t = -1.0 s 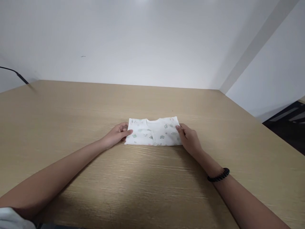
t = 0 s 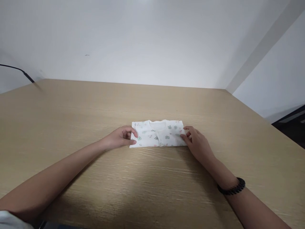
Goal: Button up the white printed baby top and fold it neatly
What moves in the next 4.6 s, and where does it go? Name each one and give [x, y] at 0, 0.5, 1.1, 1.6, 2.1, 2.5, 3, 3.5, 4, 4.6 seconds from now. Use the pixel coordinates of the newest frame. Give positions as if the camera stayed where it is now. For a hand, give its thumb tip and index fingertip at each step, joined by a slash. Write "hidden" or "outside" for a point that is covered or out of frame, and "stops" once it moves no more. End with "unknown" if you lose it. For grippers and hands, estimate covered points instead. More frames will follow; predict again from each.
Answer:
right hand: [182, 134]/[183, 130] [185, 133]/[186, 130] [182, 137]/[177, 129] [183, 136]/[184, 125] [182, 134]/[183, 127] [179, 148]/[189, 148] [184, 151]/[189, 149] [183, 153]/[190, 151] [183, 146]/[192, 152] [185, 146]/[194, 151]

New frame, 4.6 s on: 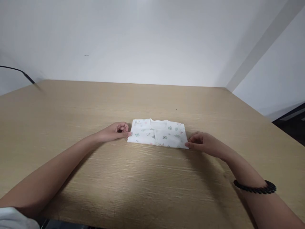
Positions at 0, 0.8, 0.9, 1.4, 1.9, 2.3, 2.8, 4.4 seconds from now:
white printed baby top: [158, 134] [158, 133] [158, 133] [158, 133] [161, 134] [160, 138] [160, 138] [161, 158]
left hand: [132, 135]/[125, 134] [144, 150]/[148, 131] [143, 150]/[147, 132] [131, 140]/[128, 128] [142, 147]/[147, 129] [143, 148]/[147, 142] [158, 144]/[155, 129] [144, 144]/[150, 137]
right hand: [185, 144]/[194, 150] [174, 138]/[172, 124] [172, 140]/[170, 127] [185, 135]/[187, 127] [178, 137]/[178, 127] [176, 144]/[179, 133] [164, 142]/[168, 128] [182, 146]/[176, 141]

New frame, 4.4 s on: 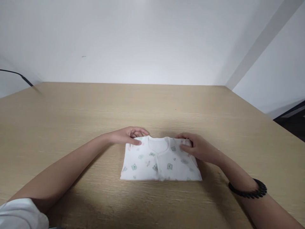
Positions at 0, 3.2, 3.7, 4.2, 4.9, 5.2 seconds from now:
white printed baby top: [161, 160] [151, 198] [149, 195] [151, 190] [156, 196] [154, 195]
left hand: [143, 145]/[149, 138] [159, 212]/[155, 213] [158, 201]/[148, 202] [155, 170]/[150, 176] [158, 212]/[147, 198] [160, 210]/[150, 201]
right hand: [182, 147]/[176, 142] [159, 206]/[166, 208] [173, 206]/[181, 199] [163, 201]/[165, 187] [163, 212]/[158, 202] [158, 196]/[159, 195]

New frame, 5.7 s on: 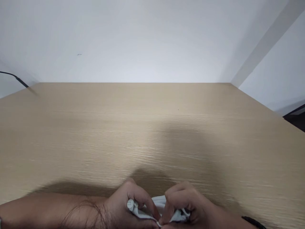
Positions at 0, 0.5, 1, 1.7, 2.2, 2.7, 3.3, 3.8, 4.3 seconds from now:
white printed baby top: [159, 214] [156, 210] [156, 213] [156, 209] [159, 207] [156, 204] [157, 203] [156, 204] [159, 207]
left hand: outside outside outside/[144, 222] outside/[150, 219] outside/[153, 221] outside [158, 221]/[152, 210] [156, 219]/[155, 213] outside/[154, 228]

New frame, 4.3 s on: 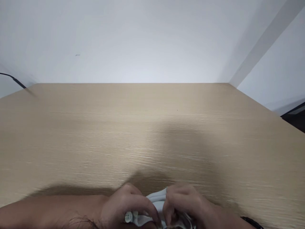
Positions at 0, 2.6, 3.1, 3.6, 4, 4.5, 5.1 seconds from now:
white printed baby top: [159, 209] [170, 188] [160, 162] [162, 157] stops
left hand: outside [85, 116]/[86, 120] [132, 148]/[137, 130] [145, 149]/[148, 135] [157, 133]/[159, 134] stops

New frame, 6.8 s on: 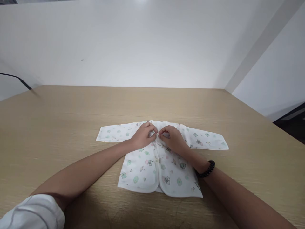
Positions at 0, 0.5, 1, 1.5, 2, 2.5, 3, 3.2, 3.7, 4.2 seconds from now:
left hand: [155, 135]/[158, 135] [155, 140]/[152, 144] [155, 147]/[156, 145] [157, 145]/[156, 145] [157, 146]/[155, 147] [157, 146]/[154, 146] [157, 146]/[153, 146] [157, 146]/[153, 146] [157, 145]/[153, 146] [156, 144]/[157, 142]
right hand: [161, 135]/[160, 136] [161, 137]/[164, 139] [161, 146]/[162, 147] [163, 145]/[162, 146] [163, 145]/[162, 145] [160, 146]/[161, 146] [161, 142]/[161, 146] [161, 144]/[161, 147] [161, 144]/[161, 148] [161, 145]/[160, 145]

